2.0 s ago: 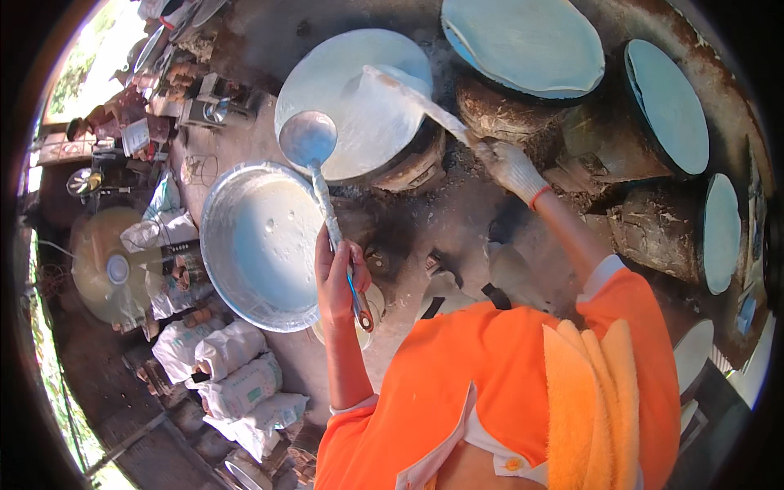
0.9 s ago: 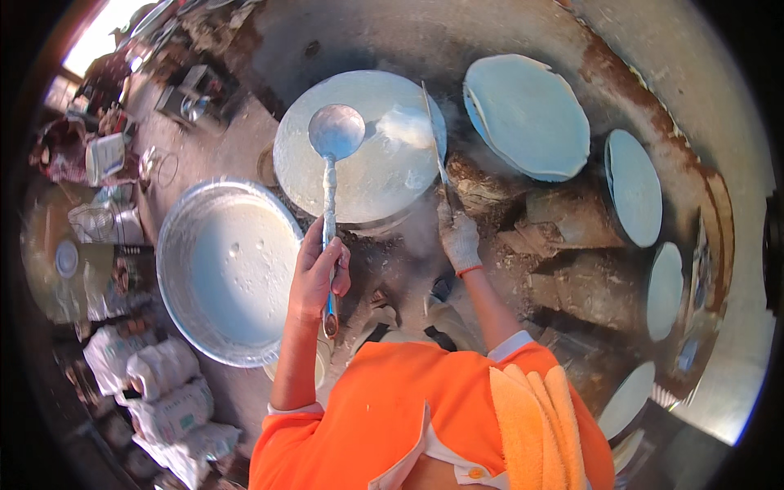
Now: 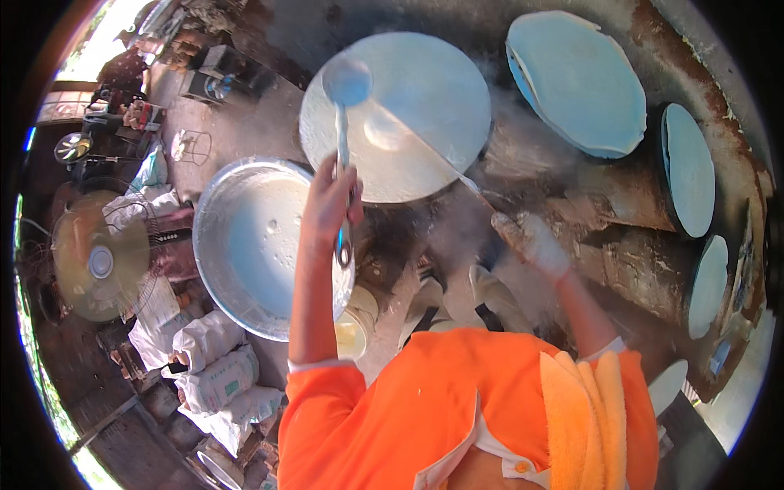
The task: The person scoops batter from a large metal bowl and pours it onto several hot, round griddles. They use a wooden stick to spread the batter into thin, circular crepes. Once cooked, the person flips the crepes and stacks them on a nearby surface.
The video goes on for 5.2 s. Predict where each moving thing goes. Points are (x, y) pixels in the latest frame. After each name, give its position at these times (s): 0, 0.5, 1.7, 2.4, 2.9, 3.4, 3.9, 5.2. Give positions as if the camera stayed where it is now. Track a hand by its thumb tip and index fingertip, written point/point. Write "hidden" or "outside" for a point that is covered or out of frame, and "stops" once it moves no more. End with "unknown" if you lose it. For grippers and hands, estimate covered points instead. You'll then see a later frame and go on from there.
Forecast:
metal ladle: (343, 141) (365, 208) (468, 129) (531, 125) (596, 100) (579, 75) (525, 98) (671, 121)
long batter spreader with wooden handle: (447, 168) (424, 193) (550, 106) (485, 132) (587, 141) (582, 124) (532, 148) (667, 157)
thin round crepe: (577, 83) (577, 83) (577, 83) (577, 83) (577, 83) (577, 83) (566, 82) (672, 167)
left hand: (353, 168)/(353, 155) (380, 231)/(382, 225) (459, 178)/(476, 158) (501, 139)/(530, 140) (600, 159)/(588, 126) (592, 131)/(575, 100) (551, 163)/(526, 129) (673, 166)/(663, 137)
right hand: (494, 218)/(489, 211) (434, 225)/(441, 218) (547, 168)/(529, 164) (568, 207)/(561, 174) (662, 165)/(673, 151) (642, 129)/(656, 117) (635, 90)/(639, 93) (696, 212)/(696, 219)

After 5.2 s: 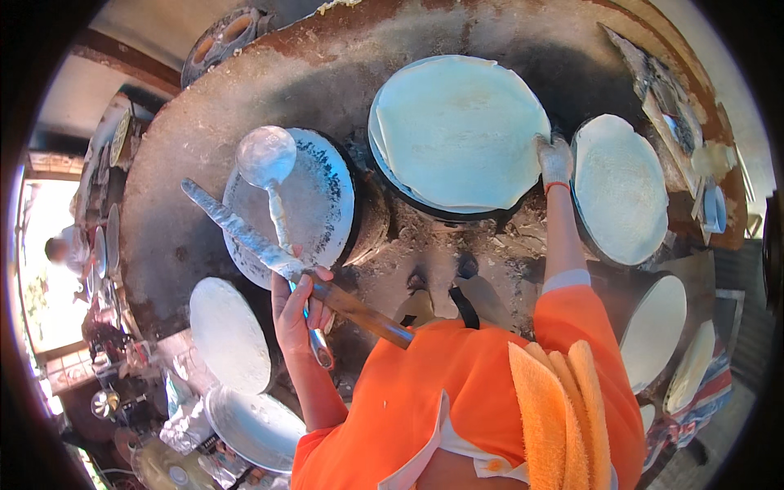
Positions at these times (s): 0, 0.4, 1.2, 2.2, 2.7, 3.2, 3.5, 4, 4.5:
metal ladle: (281, 227) (257, 231) (299, 185) (519, 157) (542, 151) (638, 223) (671, 280) (628, 307) (643, 313)
long batter spreader with wooden handle: (298, 272) (274, 274) (305, 228) (500, 203) (518, 190) (607, 238) (642, 306) (608, 332) (623, 339)
thin round crepe: (462, 132) (441, 124) (519, 73) (611, 184) (655, 194) (701, 381) (685, 450) (694, 371) (691, 373)
left hand: (303, 279)/(292, 248) (283, 278)/(274, 250) (307, 232)/(304, 207) (507, 202)/(504, 177) (524, 199)/(522, 173) (611, 253)/(616, 232) (645, 311)/(652, 287) (610, 338)/(613, 317) (624, 346)/(628, 323)
right hand: (537, 138)/(549, 138) (511, 108)/(522, 106) (602, 14)/outside (649, 221)/(653, 229) (687, 225)/(685, 225) (711, 419)/(716, 419) unknown

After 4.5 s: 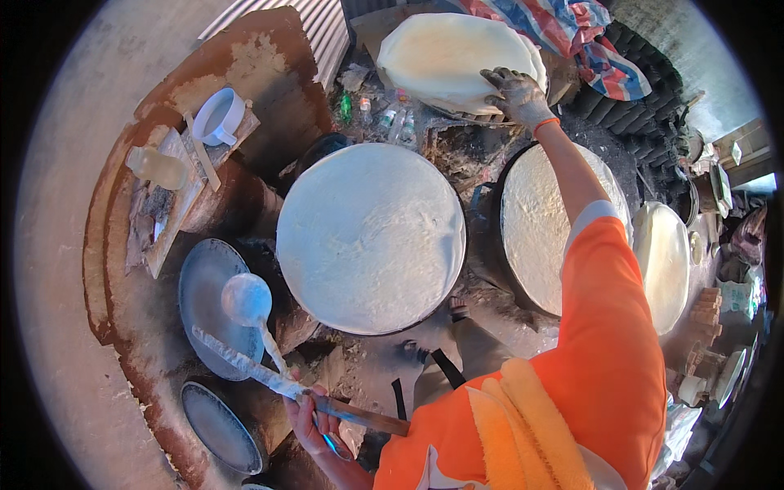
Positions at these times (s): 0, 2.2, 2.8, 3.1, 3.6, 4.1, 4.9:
metal ladle: (276, 355) (287, 461) outside outside outside outside outside
long batter spreader with wooden handle: (300, 392) (307, 476) outside outside outside outside outside
left hand: (302, 398)/(291, 373) (306, 480)/(300, 466) outside outside outside outside outside
right hand: (488, 97)/(482, 70) (413, 281)/(404, 287) outside/(365, 489) outside outside outside outside

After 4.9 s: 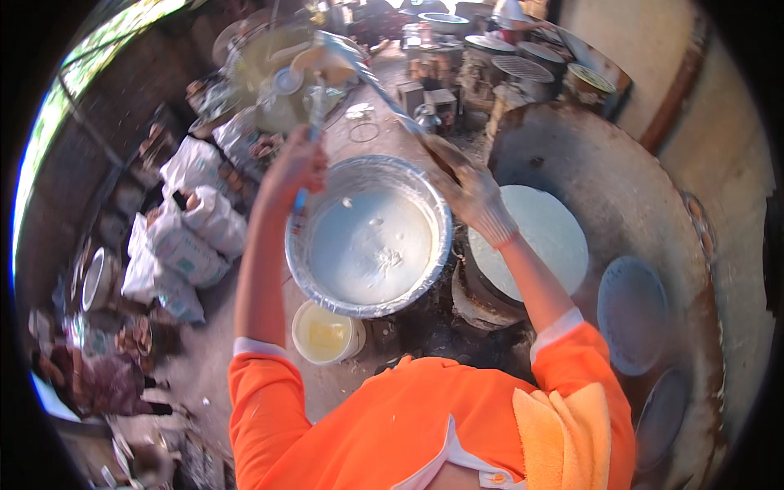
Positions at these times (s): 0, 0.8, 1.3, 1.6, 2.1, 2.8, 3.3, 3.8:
metal ladle: (315, 116) (349, 244) (498, 248) (601, 258) (654, 302) (648, 302) (629, 245) (630, 251)
long batter spreader with wooden handle: (404, 116) (437, 274) (550, 338) (595, 340) (634, 345) (632, 364) (637, 328) (645, 320)
left hand: (320, 136)/(324, 141) (330, 259)/(346, 259) (449, 250)/(470, 269) (581, 244)/(595, 267) (646, 309)/(642, 309) (618, 300)/(637, 297) (602, 259)/(618, 247) (618, 274)/(618, 259)
right hand: (433, 177)/(432, 145) (448, 306)/(444, 280) (522, 382)/(536, 366) (571, 378)/(580, 367) (595, 381)/(606, 374) (599, 389)/(609, 388) (612, 347)/(626, 346) (623, 348)/(637, 340)

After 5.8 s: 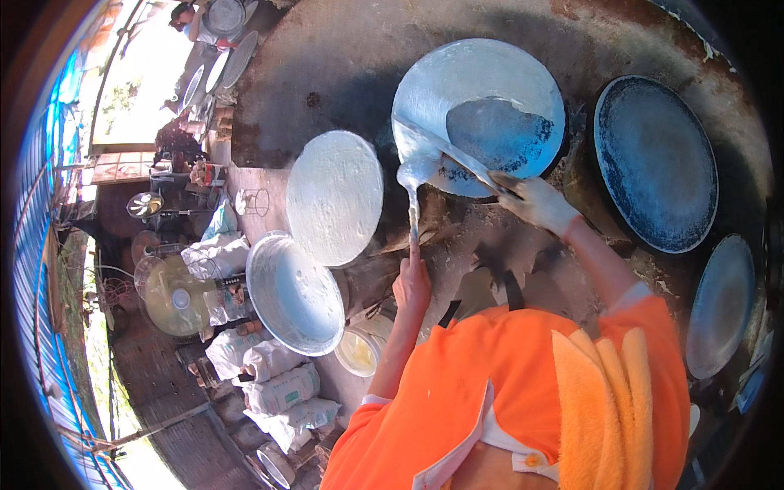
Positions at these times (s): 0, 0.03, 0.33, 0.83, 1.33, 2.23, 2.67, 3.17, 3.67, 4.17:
metal ladle: (414, 214) (417, 216) (340, 184) (326, 223) (323, 283) (365, 246) (418, 222) (445, 190) (418, 160) (400, 171)
long batter spreader with wooden handle: (463, 159) (468, 165) (474, 185) (422, 164) (484, 189) (507, 195) (529, 197) (558, 137) (559, 152) (548, 146)
left hand: (421, 266)/(410, 238) (422, 270)/(412, 242) (369, 261)/(358, 227) (340, 271)/(332, 240) (338, 317)/(331, 294) (380, 288)/(374, 259) (430, 264)/(425, 230) (452, 242)/(449, 204) (412, 201)/(421, 177) (402, 209)/(409, 184)
right hand: (503, 197)/(495, 174) (514, 211)/(511, 195) (500, 240)/(495, 235) (416, 208)/(414, 214) (469, 222)/(465, 228) (525, 247)/(523, 251) (556, 240)/(555, 239) (563, 173)/(566, 173) (535, 209)/(543, 199) (537, 199)/(540, 182)

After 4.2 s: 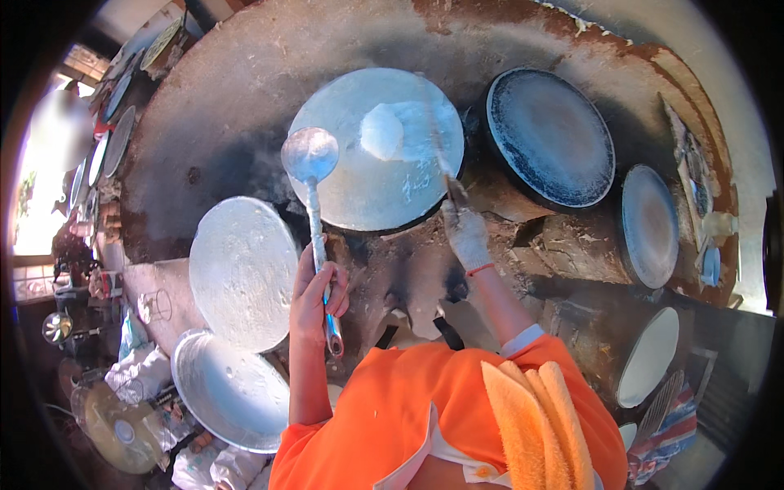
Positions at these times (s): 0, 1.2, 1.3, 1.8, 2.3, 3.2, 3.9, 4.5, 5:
metal ladle: (315, 223) (298, 230) (292, 214) (284, 170) (574, 71) (566, 114) (524, 93) (526, 116) (522, 109)
long batter spreader with wooden handle: (442, 159) (406, 168) (376, 175) (397, 203) (476, 168) (589, 177) (568, 135) (556, 136) (550, 136)
left hand: (330, 264)/(326, 236) (281, 257)/(308, 238) (280, 247)/(310, 225) (264, 184)/(294, 178) (562, 89)/(573, 96) (547, 136)/(545, 121) (524, 119)/(520, 118) (528, 139)/(526, 135) (528, 135)/(521, 131)
right hand: (446, 213)/(442, 196) (409, 216)/(403, 195) (397, 222)/(393, 197) (411, 251)/(407, 235) (498, 213)/(494, 199) (575, 211)/(579, 201) (561, 172)/(563, 160) (567, 174)/(566, 166) (571, 178)/(564, 175)

